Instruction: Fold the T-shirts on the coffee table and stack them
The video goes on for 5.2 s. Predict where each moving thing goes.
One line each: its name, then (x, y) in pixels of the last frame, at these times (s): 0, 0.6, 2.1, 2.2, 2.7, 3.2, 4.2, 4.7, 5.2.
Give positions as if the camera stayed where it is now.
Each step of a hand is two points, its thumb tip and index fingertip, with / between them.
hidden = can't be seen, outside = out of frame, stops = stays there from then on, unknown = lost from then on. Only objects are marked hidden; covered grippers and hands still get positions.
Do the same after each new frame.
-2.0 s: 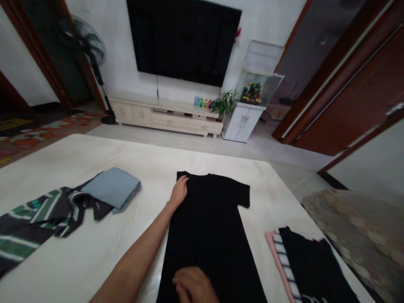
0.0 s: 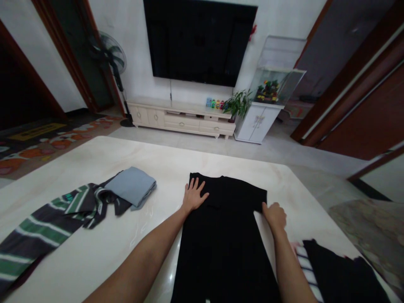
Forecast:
black T-shirt with colorful round print: (221, 234) (219, 233) (208, 239) (209, 241) (213, 236) (212, 235) (209, 252) (210, 256) outside
left hand: (208, 193)/(205, 181) (205, 190)/(205, 181) (198, 182)/(197, 179) (197, 182)/(197, 177) (229, 199)/(226, 187) (234, 195)/(226, 179) outside outside outside
right hand: (263, 202)/(272, 205) (252, 192)/(254, 192) unknown

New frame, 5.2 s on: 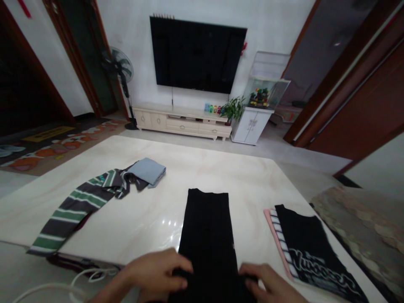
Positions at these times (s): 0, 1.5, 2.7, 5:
black T-shirt with colorful round print: (208, 240) (211, 220) (212, 235) hidden
left hand: (184, 278)/(193, 276) (184, 226)/(191, 221) (190, 211)/(194, 206) (283, 270)/(274, 248)
right hand: (245, 260)/(235, 251) (232, 246)/(228, 240) (214, 266)/(211, 260) unknown

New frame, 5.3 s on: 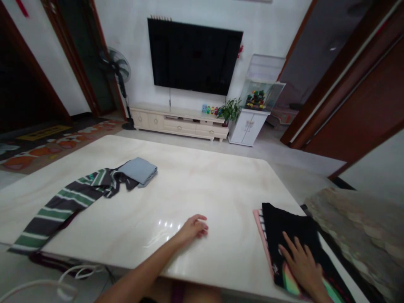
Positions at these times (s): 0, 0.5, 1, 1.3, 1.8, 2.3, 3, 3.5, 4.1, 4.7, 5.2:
black T-shirt with colorful round print: (297, 246) (266, 248) stops
light blue T-shirt: (139, 170) (139, 169) (185, 215) (187, 236) (201, 234) (209, 222) (193, 225) (193, 226) (199, 244) (203, 176) (197, 220)
left hand: (206, 223)/(206, 219) (143, 179)/(142, 180) (191, 232)/(196, 229) (162, 264)/(174, 241) (151, 220)/(152, 226) (185, 214)/(188, 201) (179, 227)/(180, 214) (184, 279)/(197, 275) (161, 218)/(161, 223) (158, 169)/(163, 165) (159, 227)/(168, 218)
right hand: (282, 245)/(283, 234) (260, 256)/(260, 251) (219, 234)/(218, 223) (222, 254)/(218, 239) (249, 238)/(248, 234) (242, 228)/(241, 219) (238, 259)/(227, 242) (241, 240)/(239, 238) (269, 237)/(267, 229) (282, 195)/(283, 193) unknown

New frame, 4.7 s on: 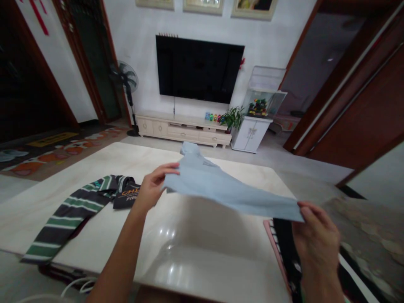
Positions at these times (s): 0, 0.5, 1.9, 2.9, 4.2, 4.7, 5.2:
light blue T-shirt: (218, 187) (208, 232) (210, 217) (209, 221) (210, 223) (210, 224) (204, 222)
left hand: (176, 179)/(179, 176) (170, 239)/(178, 229) unknown

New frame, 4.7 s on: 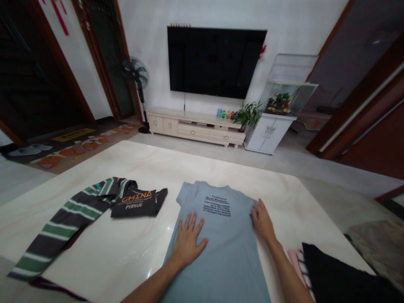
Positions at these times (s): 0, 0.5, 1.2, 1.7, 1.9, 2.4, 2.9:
light blue T-shirt: (218, 244) (211, 242) (207, 247) (211, 251) (214, 253) (213, 257) (214, 260)
left hand: (206, 239)/(205, 218) (191, 195)/(189, 189) (186, 189)/(184, 179) (210, 212)/(207, 199) (212, 224)/(210, 208) (166, 283)/(165, 259) (166, 295)/(171, 278)
right hand: (254, 208)/(256, 202) (221, 228)/(227, 217) (213, 237)/(221, 222) (255, 285)/(260, 270) outside/(270, 298) outside outside

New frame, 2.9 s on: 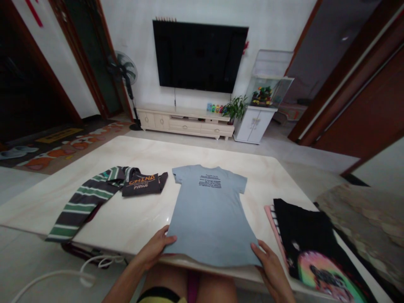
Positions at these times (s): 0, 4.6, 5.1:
left hand: (177, 233)/(179, 228) (207, 210)/(207, 196) (207, 210)/(209, 199)

